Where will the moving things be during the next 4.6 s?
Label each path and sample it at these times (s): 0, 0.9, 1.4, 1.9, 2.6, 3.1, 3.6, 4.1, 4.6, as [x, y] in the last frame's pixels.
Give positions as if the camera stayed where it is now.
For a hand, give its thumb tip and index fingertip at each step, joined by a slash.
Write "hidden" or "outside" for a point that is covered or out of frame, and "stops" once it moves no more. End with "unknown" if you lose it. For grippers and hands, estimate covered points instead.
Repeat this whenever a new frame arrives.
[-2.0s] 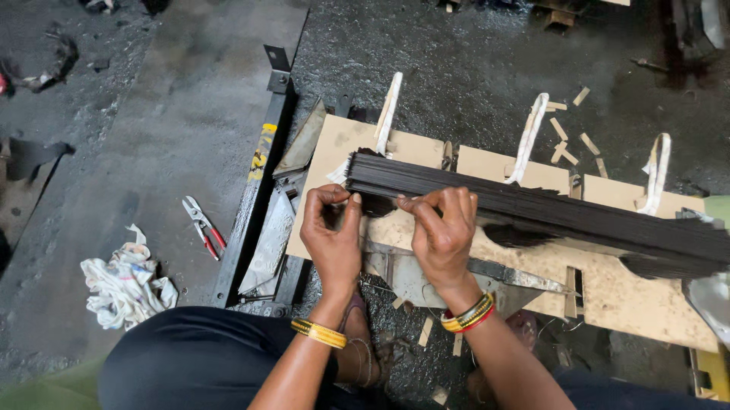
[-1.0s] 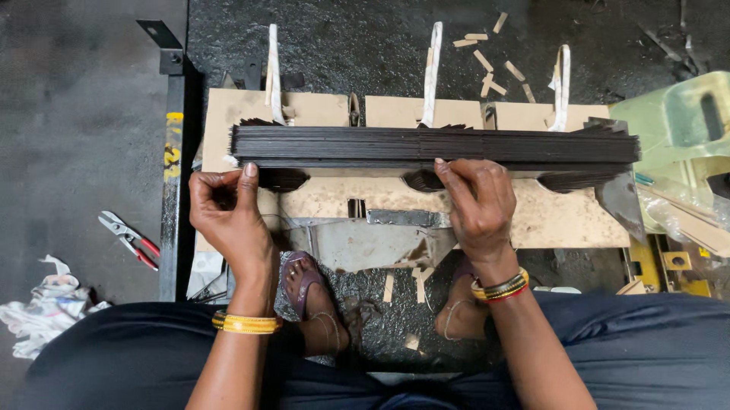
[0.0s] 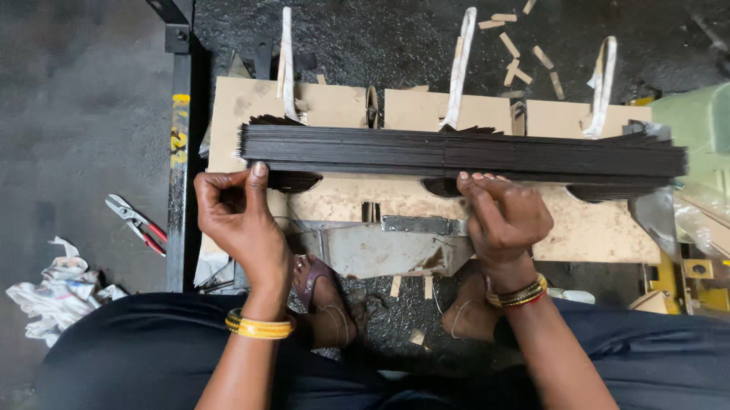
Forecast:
knife with taped handle: [428, 225] [539, 219] [569, 216] stops
grey angled metal sheet: [380, 251] [397, 246] [394, 248] [415, 249] [441, 262] [449, 252] [473, 252] [418, 158] [449, 49]
rust-stained angled metal sheet: [462, 242] [462, 242] [456, 244] hidden hidden [413, 253] stops
left hand: [260, 163]/[244, 187] [382, 283]/[389, 211] [379, 285]/[393, 215] [398, 283]/[412, 208] [415, 296]/[443, 221] [421, 291]/[464, 223] [430, 259]/[480, 228] [390, 242]/[404, 229] [357, 220]/[360, 169]
right hand: [467, 175]/[468, 178] [549, 228]/[551, 205] [480, 262]/[469, 233] [482, 252]/[489, 214] [491, 281]/[485, 217] [498, 258]/[491, 217] [517, 252]/[506, 221] [494, 177]/[489, 154] [469, 134]/[480, 136]

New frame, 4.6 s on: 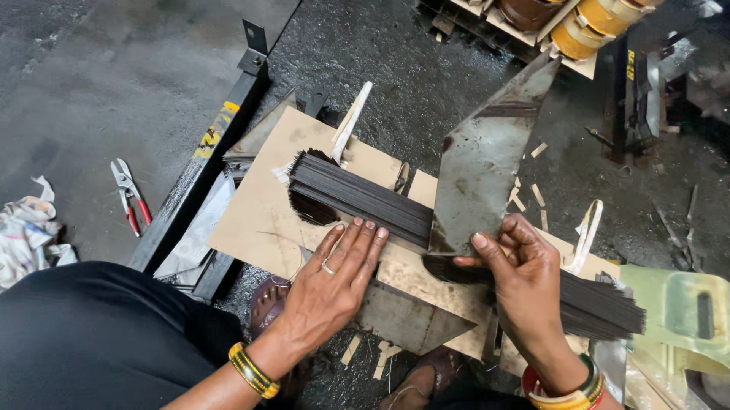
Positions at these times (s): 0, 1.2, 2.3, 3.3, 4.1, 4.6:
grey angled metal sheet: [485, 165] [376, 208] [376, 224] hidden hidden hidden
left hand: [356, 272]/[379, 229] [366, 269]/[379, 235] [320, 221]/[332, 198] [325, 221]/[335, 207] [330, 223]/[336, 218] [353, 257]/[361, 229]
right hand: [478, 236]/[487, 241] [435, 250]/[441, 242] [450, 266]/[431, 234] [445, 269]/[432, 245] [436, 277]/[431, 253] [455, 287]/[451, 266]

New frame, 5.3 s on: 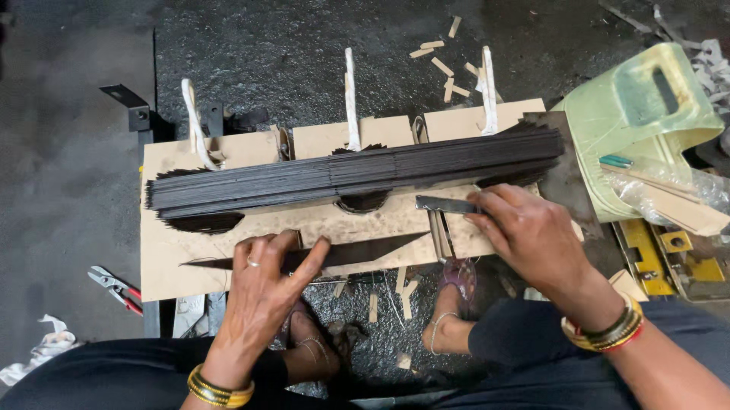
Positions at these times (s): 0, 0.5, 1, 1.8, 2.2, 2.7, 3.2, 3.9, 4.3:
knife with taped handle: [462, 206] [462, 223] [518, 158] [445, 210] [443, 238] [448, 232] [706, 180] [674, 169] [663, 164]
rust-stained angled metal sheet: [336, 253] [307, 217] [235, 166] [254, 161] [416, 124] [486, 161] [475, 176] hidden hidden
left hand: [292, 272]/[328, 238] [269, 242]/[262, 219] [248, 215]/[222, 196] [262, 219]/[238, 198] [366, 182]/[361, 143] [425, 188]/[445, 156] [420, 183]/[459, 157] [433, 191]/[469, 164] [435, 192]/[468, 165]
right hand: [469, 223]/[474, 202] [477, 234]/[468, 217] [458, 180]/[462, 159] [412, 210]/[409, 196] [422, 230]/[419, 220] [428, 227]/[420, 215] [638, 176]/[669, 174] [612, 164]/[636, 163] [599, 161]/[623, 159]

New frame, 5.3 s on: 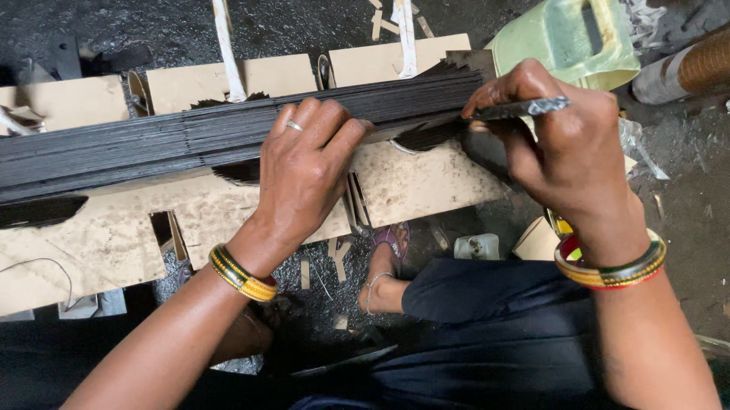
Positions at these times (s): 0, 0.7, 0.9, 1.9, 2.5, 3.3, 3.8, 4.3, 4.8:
knife with taped handle: [513, 110] [504, 169] [505, 172] [623, 116] [390, 188] stops
left hand: [349, 145]/[362, 126] [363, 150]/[376, 133] [364, 151]/[376, 134] [356, 150]/[369, 132] [357, 153]/[362, 129] [367, 150]/[363, 146] [364, 156]/[359, 150] [358, 154]/[359, 144] [296, 166]/[310, 138]
right hand: [500, 108]/[501, 106] [506, 153]/[495, 149] [505, 159]/[496, 152] [569, 114]/[591, 99] [458, 139]/[471, 127] [484, 101]/[491, 112] [476, 105]/[489, 115] [472, 109]/[485, 116] [453, 117]/[472, 116]

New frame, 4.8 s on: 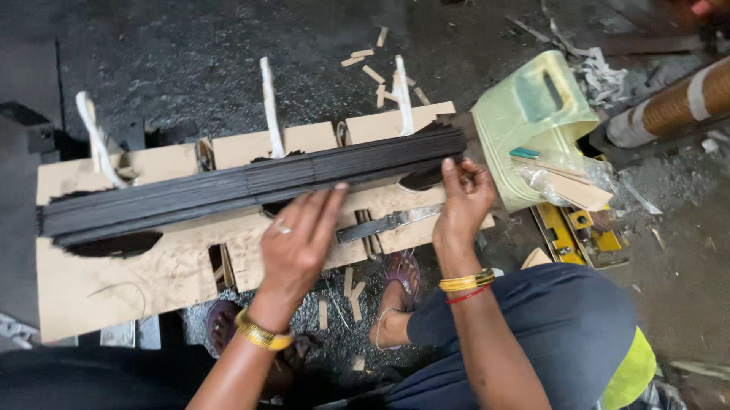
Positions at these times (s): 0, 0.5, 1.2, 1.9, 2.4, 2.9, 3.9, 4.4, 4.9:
dark angled metal sheet: [468, 142] [468, 142] [465, 161] [430, 193] [328, 238] [326, 291] [448, 160] [433, 160] [422, 165]
left hand: [324, 206]/[336, 184] [275, 217]/[282, 195] [291, 249]/[299, 227] [451, 233]/[416, 137] [332, 257]/[294, 177] [324, 330]/[299, 229] [353, 237]/[355, 192] [357, 234]/[356, 192] [362, 238]/[359, 191]
right hand: [448, 165]/[464, 164] [441, 170]/[456, 171] [455, 188]/[494, 173] [442, 239]/[429, 223] [370, 287]/[368, 227] [371, 292]/[357, 270] [509, 153]/[495, 139] [504, 151]/[482, 139] [492, 154]/[466, 140]

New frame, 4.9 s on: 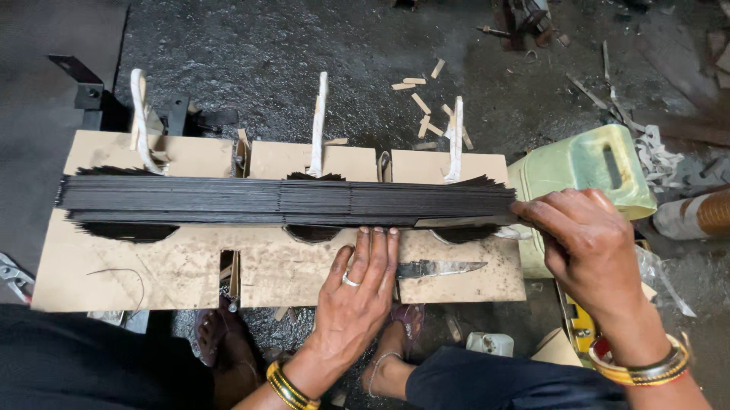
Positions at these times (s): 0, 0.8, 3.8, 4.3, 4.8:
dark angled metal sheet: [465, 222] [407, 220] hidden hidden hidden
left hand: [381, 280]/[390, 231] [343, 240]/[355, 211] [96, 279]/[41, 263] [98, 273]/[42, 264] [102, 262]/[68, 263]
right hand: [545, 228]/[519, 207] [450, 223]/[450, 215] unknown

